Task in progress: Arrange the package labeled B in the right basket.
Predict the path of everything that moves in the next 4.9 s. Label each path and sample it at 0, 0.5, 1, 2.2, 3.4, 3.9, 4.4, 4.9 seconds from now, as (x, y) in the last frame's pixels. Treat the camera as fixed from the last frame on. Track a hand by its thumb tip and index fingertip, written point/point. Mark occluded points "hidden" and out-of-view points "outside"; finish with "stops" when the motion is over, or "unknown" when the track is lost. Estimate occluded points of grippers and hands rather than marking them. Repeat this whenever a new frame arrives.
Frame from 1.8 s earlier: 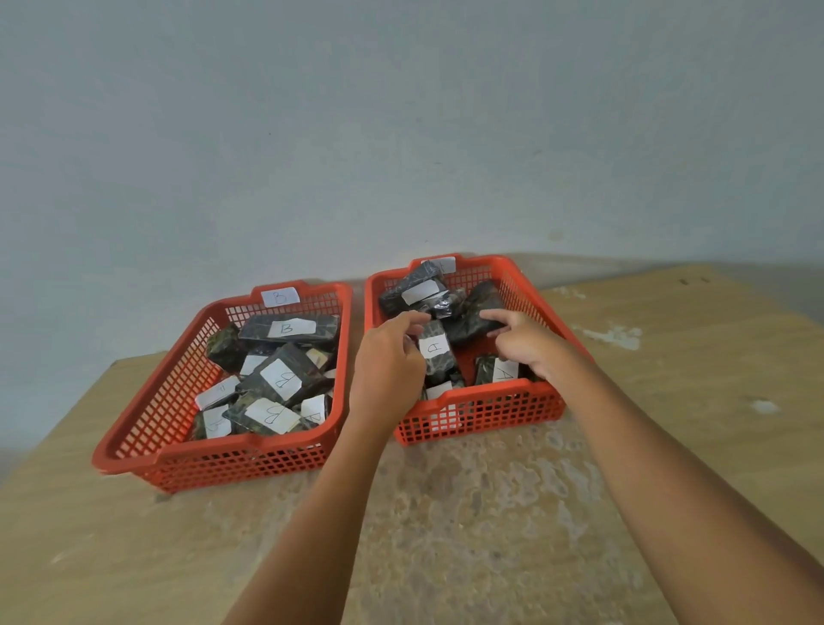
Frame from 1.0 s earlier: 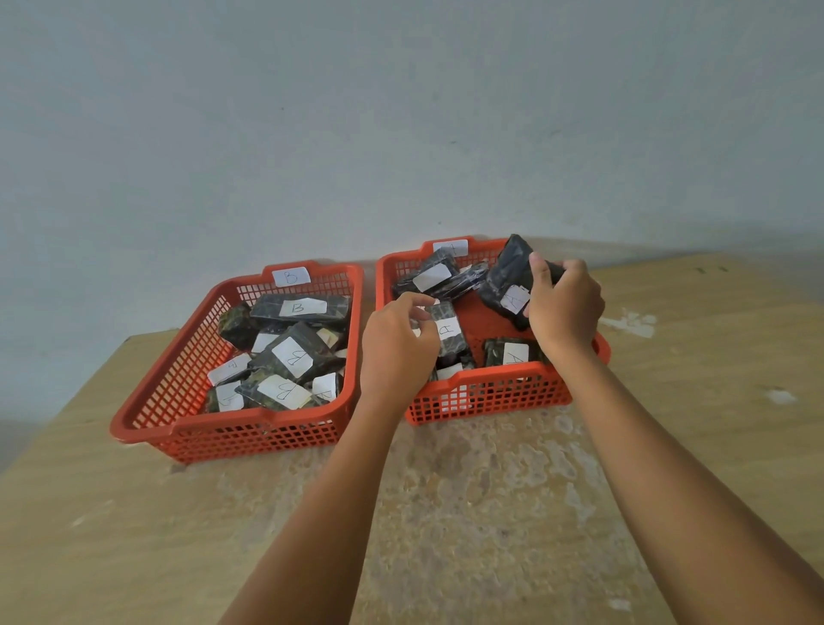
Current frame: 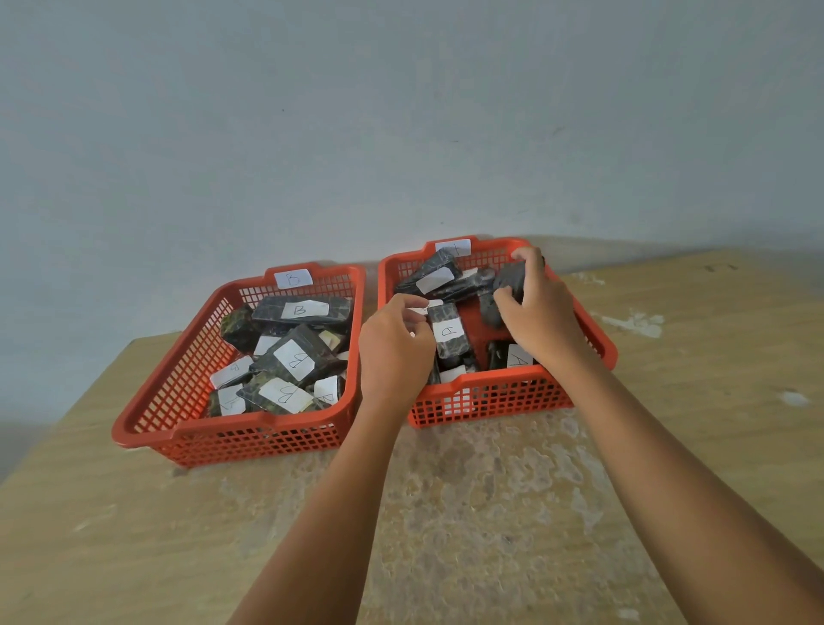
wide flat black package labeled A: (505, 291) (484, 312) (499, 278) (510, 276) (505, 300) (506, 298) (507, 295) (495, 291)
thick black package with white label: (429, 277) (440, 275) (439, 275) (452, 247) (444, 268) (428, 278) stops
short glossy black package labeled A: (466, 282) (466, 282) (466, 282) (466, 282) (466, 282) (490, 269) (481, 234) (460, 250)
left hand: (413, 321)/(424, 300) (410, 295)/(423, 274) (415, 264)/(410, 262) (414, 243)/(426, 237) (423, 257)/(397, 232) (481, 299)/(471, 271) (461, 252)/(451, 255) (422, 261)/(438, 267)
right hand: (506, 284)/(513, 256) (498, 338)/(489, 312) (509, 302)/(514, 279) (520, 300)/(531, 270) (511, 318)/(499, 298) (481, 348)/(494, 333) (495, 334)/(492, 320) (492, 329)/(486, 309)

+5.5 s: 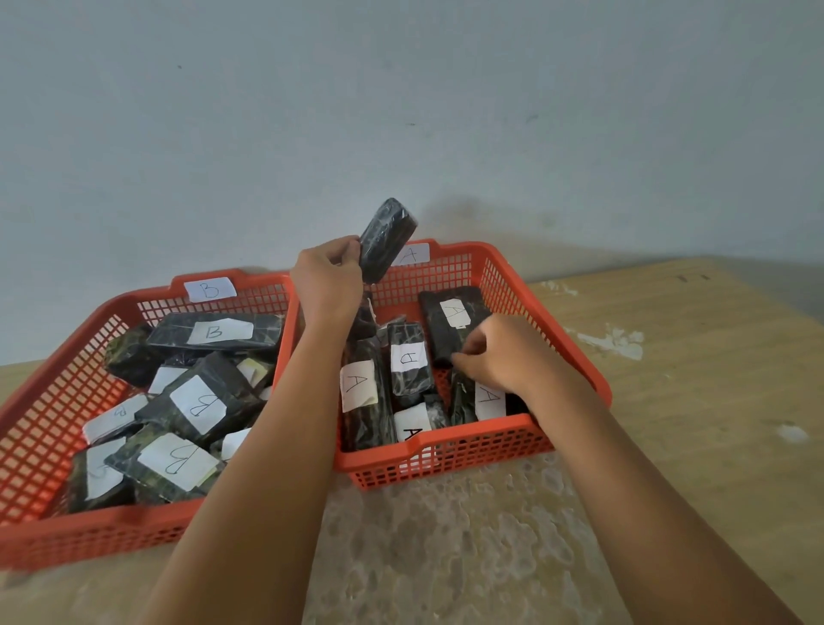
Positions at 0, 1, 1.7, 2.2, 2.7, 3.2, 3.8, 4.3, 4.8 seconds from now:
short glossy black package labeled A: (385, 240) (401, 253) (407, 258) (414, 262) (400, 250) (411, 267) (411, 284) (392, 285) (392, 285)
square dark green package labeled A: (482, 398) (479, 402) (482, 386) (481, 380) (471, 344) (451, 324) (452, 315) (437, 314) (437, 314)
narrow black package labeled A: (409, 361) (409, 361) (409, 361) (409, 361) (409, 361) (409, 361) (409, 361) (405, 359) (433, 312)
left hand: (349, 245)/(362, 239) (366, 245)/(373, 238) (373, 248)/(378, 240) (376, 250)/(384, 243) (362, 243)/(372, 238) (376, 251)/(382, 247) (386, 264)/(396, 261) (368, 302)/(382, 302) (396, 298)/(405, 279)
right hand: (451, 356)/(461, 365) (447, 375)/(443, 372) (481, 420)/(449, 362) (474, 417)/(440, 356) (469, 398)/(451, 311) (436, 374)/(437, 303) (448, 323)/(453, 316) (395, 351)/(411, 324) (473, 303)/(428, 285)

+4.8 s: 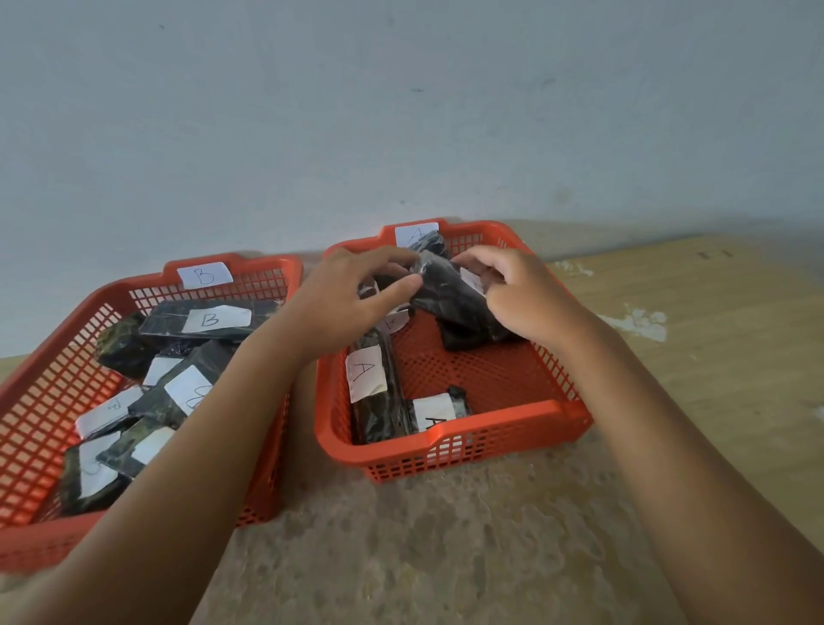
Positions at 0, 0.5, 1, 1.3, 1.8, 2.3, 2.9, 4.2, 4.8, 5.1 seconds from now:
thick black package with white label: (382, 308) (382, 308) (382, 308) (371, 298) (356, 271) (469, 339) (500, 371) (486, 376) (509, 379) (509, 379)
short glossy black package labeled A: (429, 246) (429, 246) (429, 246) (429, 246) (410, 271) (429, 262) stops
narrow black package labeled A: (453, 294) (480, 340) (481, 344) (478, 334) stops
small black package with bold A label: (436, 411) (436, 411) (436, 411) (436, 411) (436, 411) (436, 411) (444, 408) (416, 268) (362, 262) (381, 277)
left hand: (414, 280)/(421, 260) (428, 339)/(432, 313) (380, 276)/(385, 258) (381, 289)/(369, 274) (345, 248)/(339, 240) (436, 312)/(433, 332) (447, 415)/(447, 384) (399, 258)/(386, 257) (353, 238)/(373, 232) (406, 290)/(398, 283)
right hand: (493, 284)/(445, 266) (470, 375)/(455, 327) (476, 372)/(469, 330) (441, 308)/(463, 284) (443, 271)/(427, 260) (468, 241)/(459, 241) (524, 394)/(483, 345) (498, 404)/(527, 370) (445, 320)/(462, 301) (457, 342)/(471, 324)

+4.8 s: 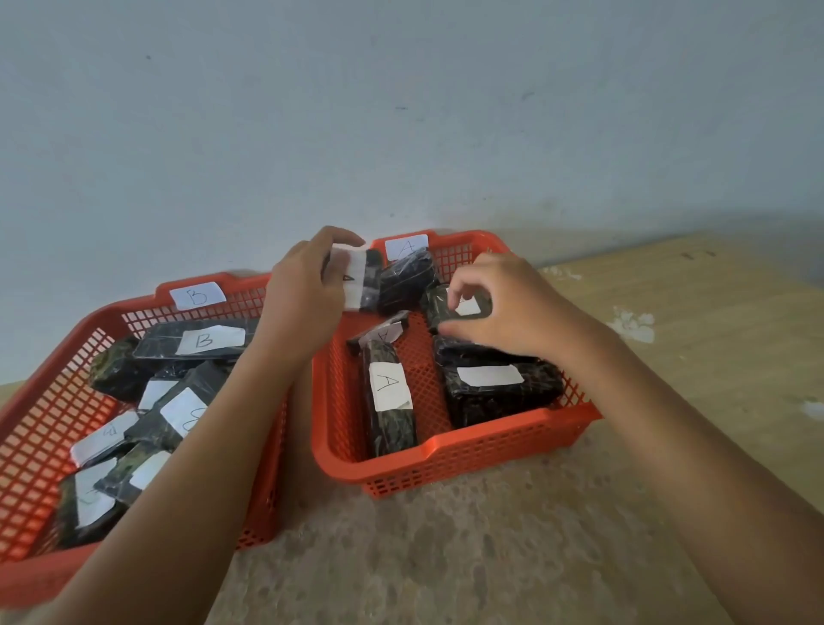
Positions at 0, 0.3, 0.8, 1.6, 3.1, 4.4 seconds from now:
thick black package with white label: (500, 388) (500, 388) (493, 388) (479, 375) stops
small black package with bold A label: (353, 277) (372, 291) (386, 295) (459, 337) (493, 277) (379, 395)
long dark package labeled A: (389, 393) (389, 393) (389, 393) (389, 393) (505, 400) (461, 411)
left hand: (343, 254)/(362, 247) (397, 303)/(390, 296) (422, 317)/(398, 278) (445, 320)/(443, 315) (500, 401)/(519, 387) (386, 367)/(392, 351)
right hand: (437, 332)/(452, 312) (449, 353)/(462, 334) (511, 393)/(487, 381) (465, 355)/(468, 328) (504, 290)/(502, 276) (465, 411)/(483, 394)

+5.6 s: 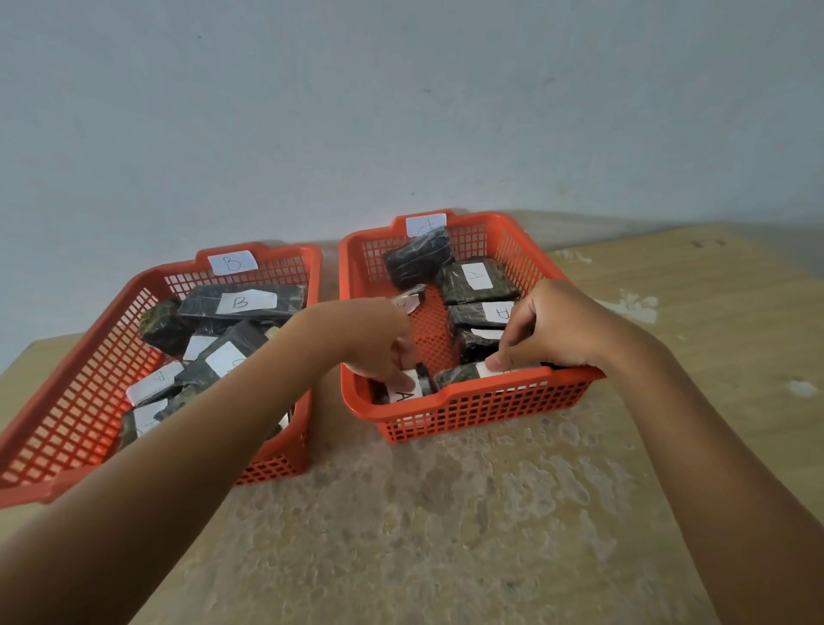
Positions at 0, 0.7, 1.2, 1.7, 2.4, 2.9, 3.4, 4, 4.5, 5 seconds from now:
short glossy black package labeled A: (418, 258) (416, 255) (425, 263) (423, 262) (388, 292) (381, 287) (383, 287) (386, 288) (376, 287) (376, 287)
square dark green package labeled A: (476, 280) (476, 280) (476, 280) (476, 280) (476, 280) (476, 280) (476, 280) (476, 280) (476, 280) (452, 275)
tiny dark package labeled A: (408, 300) (408, 300) (399, 297) (404, 316) (356, 197) (362, 223) (436, 279) (429, 290) stops
left hand: (417, 384)/(408, 369) (384, 245)/(390, 245) (403, 307)/(386, 288) (407, 319)/(397, 307) (355, 191)/(359, 196) (363, 214)/(360, 212) (446, 273)/(431, 284) (408, 300)/(405, 265) (340, 226)/(357, 218) (298, 305)/(313, 295)
right hand: (479, 366)/(496, 360) (451, 236)/(441, 232) (439, 273)/(433, 254) (433, 272)/(437, 256) (371, 330)/(405, 297) (393, 302)/(401, 285) (443, 280)/(447, 277) (423, 299)/(422, 292) (433, 212)/(418, 214) (439, 301)/(465, 278)

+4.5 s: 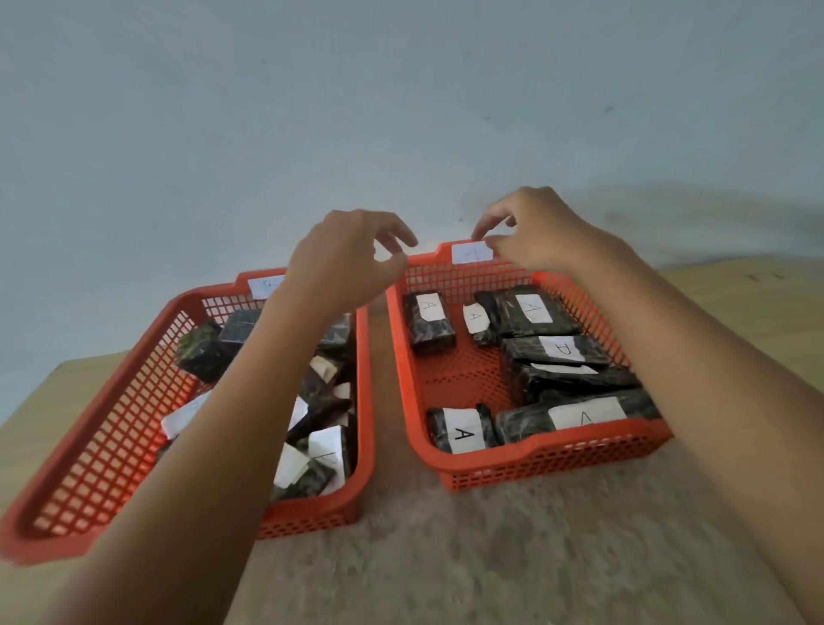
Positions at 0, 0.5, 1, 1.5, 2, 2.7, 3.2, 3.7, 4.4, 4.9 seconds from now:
square dark green package labeled A: (534, 312) (505, 309) (490, 313) (443, 384) (469, 383) (474, 381) (467, 376) (467, 376) (467, 376) hidden
left hand: (398, 253)/(415, 245) (352, 336)/(369, 326) (355, 337)/(367, 330) (378, 353)/(387, 349) (462, 356)/(474, 345) (486, 389)/(485, 364) (452, 349)/(485, 317) (435, 352)/(445, 297) (381, 412)/(377, 392) (189, 351)/(213, 315)
right hand: (491, 240)/(473, 242) (492, 332)/(517, 308) (464, 327)/(494, 291) (424, 409)/(458, 381) (516, 357)/(499, 350) (531, 365)/(507, 359) (525, 361)/(508, 359) (514, 341)/(518, 364) (430, 475)/(457, 445) (321, 327)/(305, 307)

